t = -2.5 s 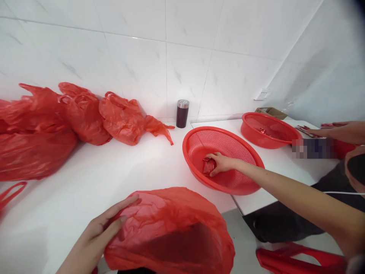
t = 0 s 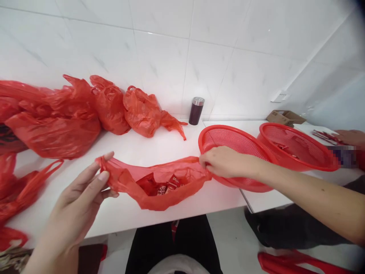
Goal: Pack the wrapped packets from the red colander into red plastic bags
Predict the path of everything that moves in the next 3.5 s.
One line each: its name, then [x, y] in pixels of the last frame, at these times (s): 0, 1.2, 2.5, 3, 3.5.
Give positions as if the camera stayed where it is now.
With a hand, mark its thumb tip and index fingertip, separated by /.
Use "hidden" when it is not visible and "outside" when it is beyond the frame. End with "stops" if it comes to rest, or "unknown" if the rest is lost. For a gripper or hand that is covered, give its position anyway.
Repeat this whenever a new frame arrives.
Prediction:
red plastic bag: [157, 185] [152, 167] [152, 179] [156, 171] [156, 168]
left hand: [109, 170]/[109, 155] [164, 114]/[157, 134] [127, 166]/[124, 180] [151, 153]/[147, 152] [144, 153]/[140, 151]
right hand: [206, 165]/[208, 168] [164, 119]/[161, 111] [188, 160]/[186, 169] [168, 163]/[171, 162] [170, 161]/[175, 161]

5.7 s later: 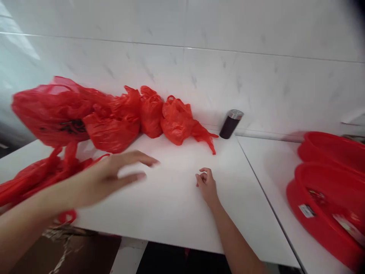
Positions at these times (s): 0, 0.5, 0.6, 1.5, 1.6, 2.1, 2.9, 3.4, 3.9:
red plastic bag: [203, 134] [203, 134] [203, 134] [218, 167] [215, 171] [206, 166] [207, 161] [199, 177] [201, 176]
right hand: [198, 175]/[201, 173] [200, 175]/[201, 173] [200, 173]/[200, 172] [188, 181]/[187, 171] [196, 179]/[193, 172] [224, 171]/[222, 169] [224, 178]/[220, 177] [234, 188]/[229, 184] [256, 202]/[245, 174]

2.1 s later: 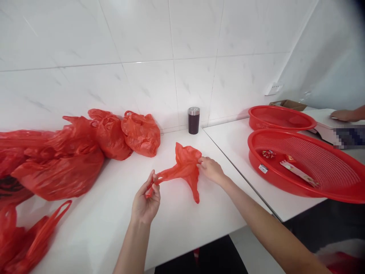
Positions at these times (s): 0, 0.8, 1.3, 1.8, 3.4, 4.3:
red plastic bag: [185, 167] [185, 162] [182, 180] [182, 178] [194, 222] [198, 204]
handful of small red wrapped packets: [269, 154] [269, 154] [269, 154] [269, 154] [214, 156] hidden
left hand: [153, 180]/[154, 171] [161, 176]/[163, 174] [159, 182]/[163, 171] [155, 195]/[157, 192] [162, 201]/[165, 198] [175, 189]/[181, 188]
right hand: [198, 165]/[197, 164] [200, 172]/[197, 172] [207, 177]/[202, 176] [224, 181]/[211, 162] [213, 163]/[213, 156] unknown

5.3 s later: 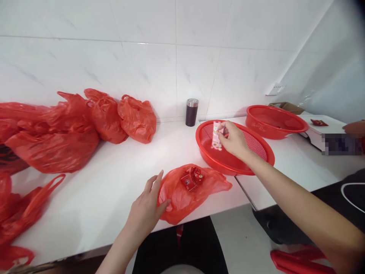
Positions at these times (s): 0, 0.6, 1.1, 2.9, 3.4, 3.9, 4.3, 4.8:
red plastic bag: [189, 192] [181, 187] [176, 172] [153, 193] [163, 172] [147, 172] [148, 180] [153, 170]
long white and pink packet: [217, 135] [174, 186] hidden hidden hidden hidden hidden hidden
left hand: [164, 197]/[163, 173] [159, 197]/[168, 182] unknown
right hand: [218, 138]/[215, 136] [209, 188]/[204, 178] [228, 139]/[219, 142] [202, 131]/[200, 129] [215, 124]/[214, 122] [150, 132]/[137, 131] [168, 193]/[165, 184] [179, 181]/[175, 173]

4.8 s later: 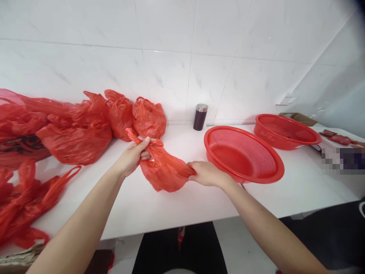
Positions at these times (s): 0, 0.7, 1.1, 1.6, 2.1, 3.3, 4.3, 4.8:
red plastic bag: [165, 169] [165, 178] [172, 180] [172, 185] [171, 186] [174, 180] [133, 165] [59, 188]
left hand: [152, 139]/[155, 147] [167, 154]/[170, 156] [161, 164]/[173, 161] [152, 173]/[159, 175] [158, 171]/[162, 174] [154, 178]/[160, 172] [129, 156]/[128, 159] unknown
right hand: [188, 181]/[184, 174] [166, 186]/[167, 180] [178, 150]/[170, 149] [196, 161]/[194, 170] [180, 166]/[178, 170] [196, 165]/[193, 165] [186, 168]/[187, 168] unknown

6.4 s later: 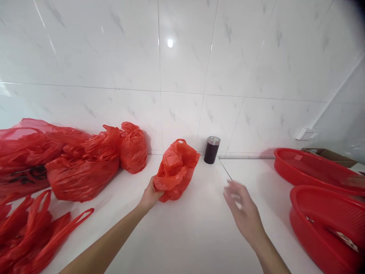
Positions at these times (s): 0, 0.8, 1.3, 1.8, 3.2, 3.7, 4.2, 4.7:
red plastic bag for spare bags: hidden [184, 157] [184, 157] [184, 157] [179, 179] [167, 160] stops
empty red plastic bag: hidden [235, 211] [201, 241] [203, 260] [208, 209] stops
bunch of crumpled red plastic bags: hidden hidden hidden hidden hidden [192, 176] [199, 174] [204, 172]
right hand: [223, 197]/[224, 186] [250, 209]/[252, 205] [242, 222]/[244, 225] [262, 240]/[264, 248] unknown

